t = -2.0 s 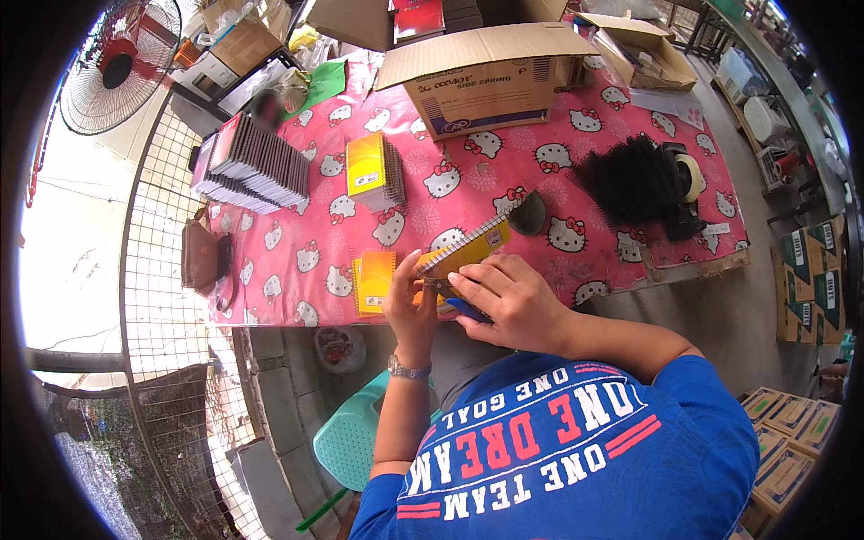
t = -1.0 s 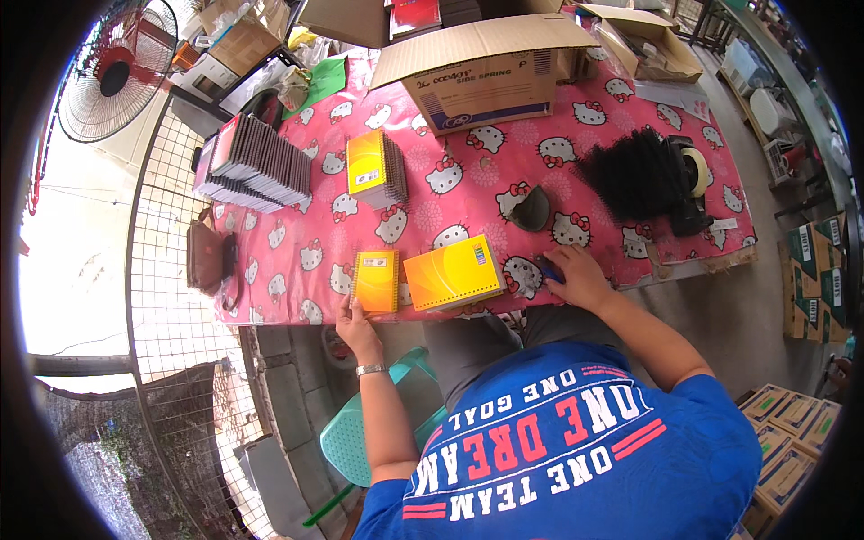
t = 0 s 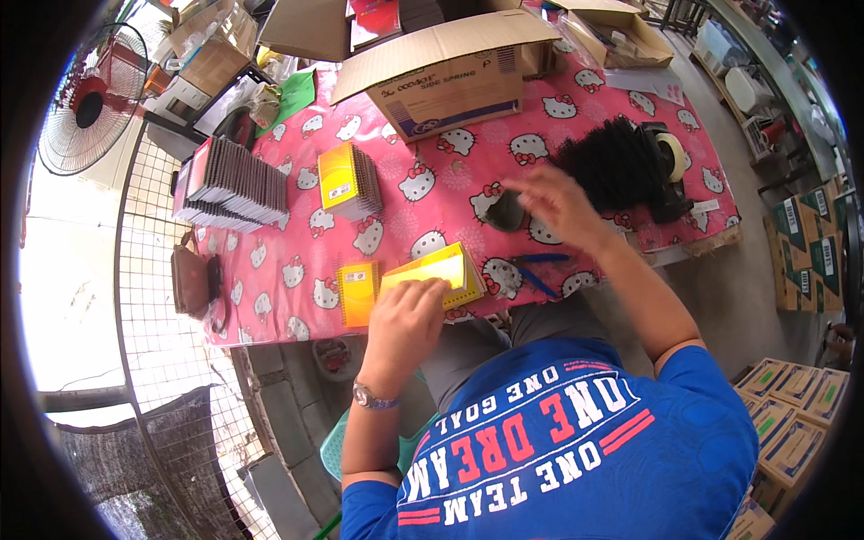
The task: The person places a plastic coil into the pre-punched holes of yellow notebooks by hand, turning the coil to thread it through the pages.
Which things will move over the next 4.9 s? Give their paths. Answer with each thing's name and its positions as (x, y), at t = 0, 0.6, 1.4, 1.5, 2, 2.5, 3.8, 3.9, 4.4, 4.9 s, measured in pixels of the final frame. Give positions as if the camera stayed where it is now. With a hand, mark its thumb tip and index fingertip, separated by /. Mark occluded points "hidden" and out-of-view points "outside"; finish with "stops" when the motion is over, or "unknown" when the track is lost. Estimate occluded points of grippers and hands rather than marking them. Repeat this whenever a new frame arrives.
blue-handled pliers: (532, 267) (532, 267) (532, 267) (532, 267) (532, 267) (532, 267) (531, 270) (532, 270) (457, 312) (442, 312)
dark green block: (505, 212) (505, 212) (495, 213) (496, 215) (468, 254) (461, 265) (508, 217) stops
yellow notebook: (427, 274) (413, 273) (418, 274) (416, 274) (429, 279) (426, 281) (428, 255) (428, 255) (412, 241) (426, 255)
black plastic coil: hidden (467, 256) (459, 275) (457, 275) (453, 282) (434, 280) (426, 244) (425, 244) (400, 231) (415, 241)
left hand: (440, 305)/(445, 285) (441, 275)/(438, 264) (448, 284)/(446, 270) (449, 283)/(447, 270) (447, 289)/(432, 271) (444, 287)/(422, 268) (392, 280)/(388, 270) (392, 279)/(386, 270) (401, 270)/(388, 282) (390, 278)/(389, 287)
right hand: (527, 201)/(513, 186) (495, 257)/(469, 254) (483, 232)/(479, 206) (486, 227)/(483, 201) (481, 275)/(454, 257) (490, 280)/(445, 280) (534, 290)/(531, 251) (534, 290)/(531, 251) (467, 333)/(450, 287) (455, 334)/(437, 289)

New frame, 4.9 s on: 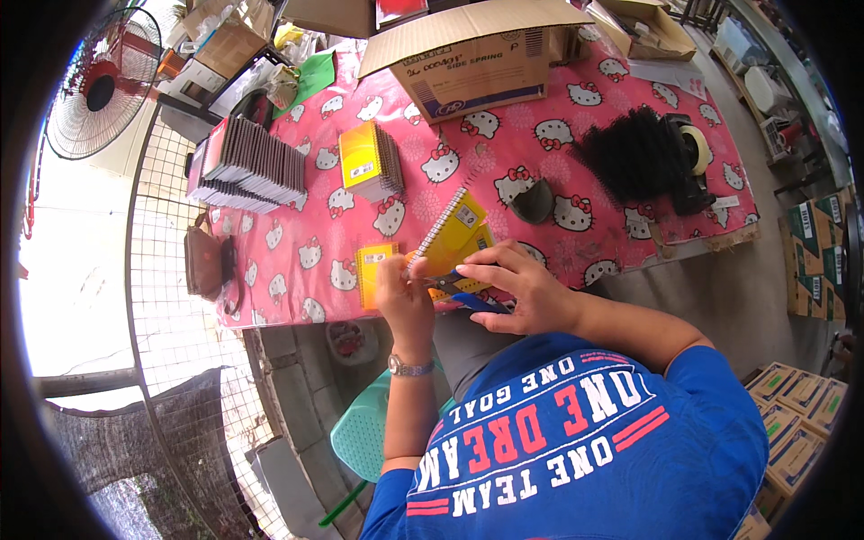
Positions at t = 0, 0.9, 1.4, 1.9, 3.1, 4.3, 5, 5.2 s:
blue-handled pliers: (467, 294) (453, 295) (499, 267) (571, 258) stops
dark green block: (533, 202) (533, 202) (533, 202) (533, 202) (533, 202) (486, 232) (488, 250) (490, 252)
yellow notebook: (451, 236) (454, 236) (418, 242) (396, 264) stops
black plastic coil: hidden hidden hidden hidden (493, 246) (468, 278) (459, 269) (454, 270)
left hand: (415, 258)/(413, 267) (421, 267)/(415, 256) (363, 272)/(362, 259) (365, 251)/(363, 237) (466, 262)/(464, 248) (452, 281)/(443, 264) (465, 275)/(443, 253) (463, 275)/(439, 254)
right hand: (480, 317)/(464, 269) (464, 311)/(449, 269) (499, 295)/(480, 255) (578, 199)/(586, 183) (523, 245)/(496, 239) (491, 240)/(466, 214) (505, 268)/(464, 256) (517, 257)/(459, 256)

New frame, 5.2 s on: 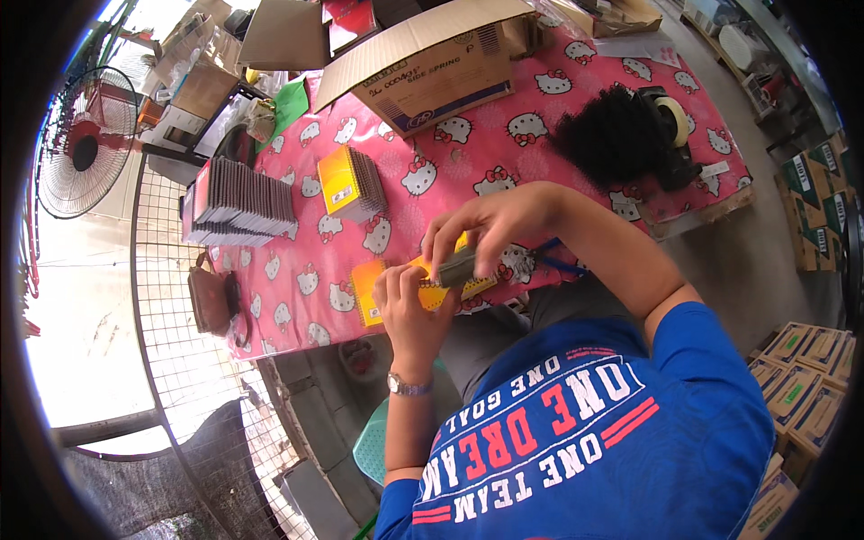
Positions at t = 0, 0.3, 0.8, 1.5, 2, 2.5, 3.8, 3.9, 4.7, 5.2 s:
blue-handled pliers: (551, 256) (551, 256) (551, 256) (462, 307) (469, 301) (546, 257) stops
dark green block: (458, 267) (443, 246) (519, 196) (519, 189) (519, 189) (519, 189) (519, 189) (519, 189) (519, 189) (503, 194)
yellow notebook: (429, 279) (438, 277) (432, 262) (454, 251) (423, 253) (364, 293) stops
black plastic coil: (440, 283) (443, 279) (435, 266) (448, 246) (407, 245) hidden hidden hidden hidden hidden
black plastic coil: hidden hidden hidden hidden hidden hidden (478, 239) (477, 241) (475, 261) (465, 278)
left hand: (450, 287)/(422, 270) (423, 289)/(401, 275) (408, 286)/(398, 275) (424, 296)/(418, 274) (406, 297)/(400, 279) (358, 317)/(353, 314) (442, 270)/(440, 259) (442, 270)/(440, 259) (460, 270)/(454, 256) (455, 280)/(448, 264)
right hand: (488, 267)/(434, 274) (456, 279)/(421, 273) (529, 237)/(517, 194) (471, 323)/(452, 282) (471, 321)/(452, 289) (552, 204)/(555, 186) (492, 239)/(476, 233) (493, 243)/(478, 238) (490, 263)/(475, 243) (501, 205)/(502, 177)

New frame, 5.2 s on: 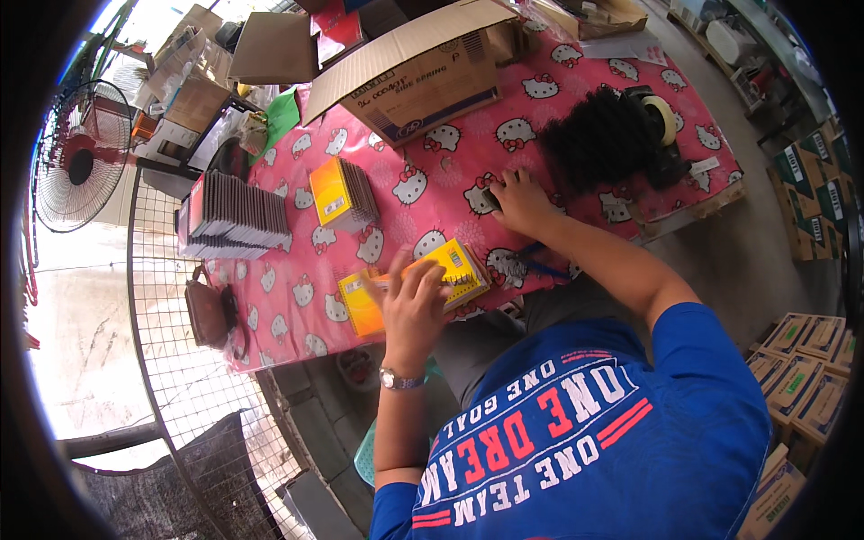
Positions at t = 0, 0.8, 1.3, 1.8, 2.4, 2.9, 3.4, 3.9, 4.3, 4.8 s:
blue-handled pliers: (537, 261) (537, 261) (537, 261) (537, 261) (537, 261) (507, 259) (441, 308) (430, 312) (437, 308) (536, 258)
dark green block: (493, 198) (445, 242) (447, 247) (436, 248) (496, 202) stops
yellow notebook: (427, 279) (430, 275) (430, 275) (435, 273) (427, 260) (424, 262) (424, 257) (426, 258) (414, 248) (370, 310)
black plastic coil: (456, 283) (442, 283) (442, 271) (443, 271) (419, 251) (419, 244) (418, 241) (425, 244) (416, 239) hidden
left hand: (447, 286)/(439, 271) (419, 289)/(401, 276) (415, 283)/(405, 274) (423, 280)/(412, 269) (402, 286)/(393, 278) (399, 282)/(392, 273) (396, 286)/(391, 280) (399, 292)/(393, 277) (387, 297)/(385, 284) (354, 281)/(352, 273)
right hand: (491, 210)/(491, 182) (464, 266)/(433, 252) (471, 254)/(431, 246) (460, 258)/(428, 250) (515, 246)/(505, 204) (514, 283)/(508, 236) (459, 330)/(434, 287) (446, 324)/(424, 291) (447, 326)/(432, 299) (530, 230)/(530, 211)

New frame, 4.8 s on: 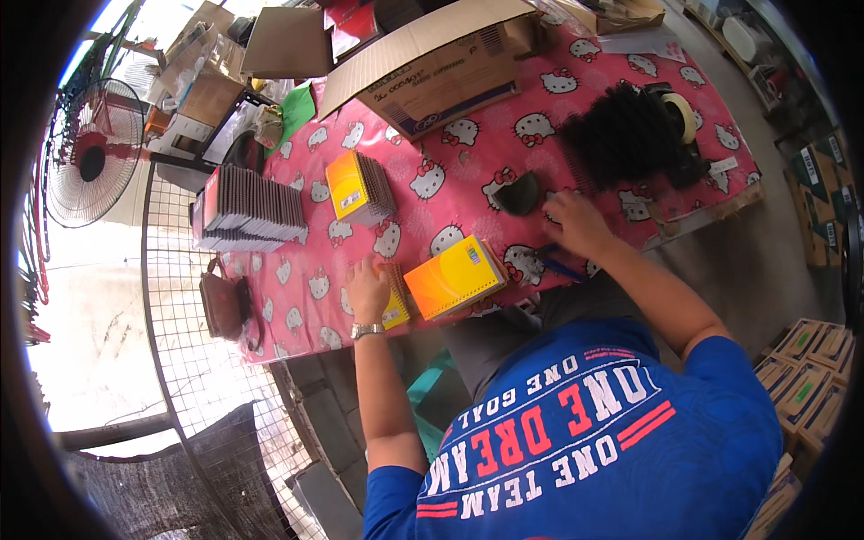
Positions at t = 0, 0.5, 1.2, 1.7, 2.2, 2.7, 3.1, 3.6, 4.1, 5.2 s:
blue-handled pliers: (556, 261) (556, 261) (556, 261) (556, 261) (556, 261) (556, 261) (556, 261) (556, 261) (556, 261) (478, 298)
dark green block: (517, 194) (517, 194) (517, 194) (517, 194) (517, 194) (471, 251) (480, 249) (485, 262) (462, 232) (526, 187)
yellow notebook: (451, 277) (458, 269) (446, 264) (451, 265) (452, 269) (457, 275) (460, 272) (454, 274) (456, 267) (453, 243)
black plastic coil: hidden hidden (496, 239) (491, 258) (488, 270) (476, 279) (476, 276) (457, 274) (461, 265) (459, 225)
left hand: (374, 270)/(372, 262) (478, 298)/(473, 279) (450, 279)/(454, 262) (465, 271)/(461, 259) (479, 278)/(474, 261) (464, 284)/(450, 268) (469, 282)/(449, 267) (470, 279)/(446, 260) (446, 279)/(426, 265) (432, 284)/(429, 269)
right hand: (553, 226)/(553, 207) (585, 160)/(584, 144) (510, 245)/(491, 229) (509, 256)/(493, 251) (496, 276)/(485, 252) (499, 245)/(473, 224) (510, 266)/(473, 253) (509, 272)/(465, 260) (480, 259)/(441, 250) (484, 315)/(467, 278)

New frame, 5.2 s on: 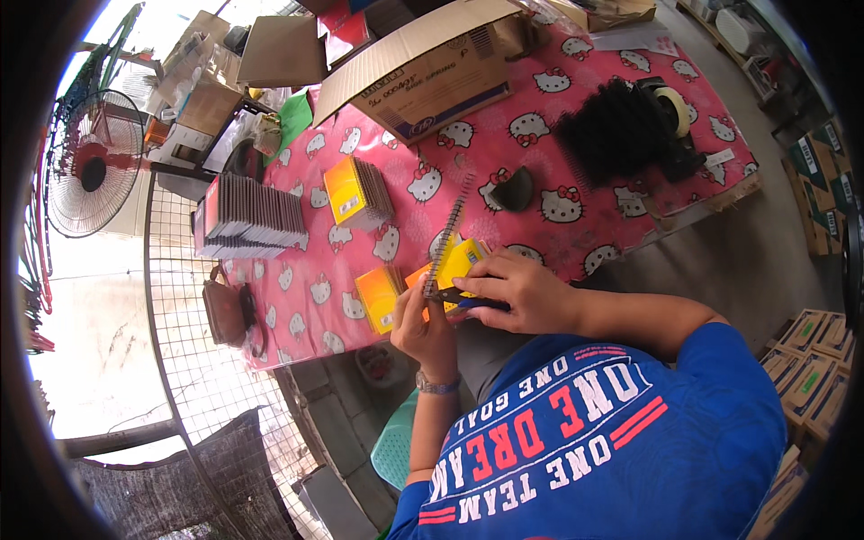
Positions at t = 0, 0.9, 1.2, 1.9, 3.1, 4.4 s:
blue-handled pliers: (470, 301) (551, 253) (551, 253) hidden hidden hidden
yellow notebook: (444, 248) (380, 300) stops
yellow notebook: (462, 262) (462, 262) (454, 274) (458, 262) (461, 266) (475, 277)
black plastic coil: hidden hidden (568, 140) (476, 243) hidden hidden
left hand: (426, 290)/(422, 275) (436, 299)/(420, 284) (479, 306)/(476, 289) (452, 278)/(450, 264) (462, 275)/(456, 263) (461, 277)/(456, 269)
right hand: (478, 318)/(459, 282) (572, 155)/(576, 149) (569, 153)/(572, 148) (496, 253)/(476, 246) (483, 275)/(465, 262) (482, 269)/(471, 270)

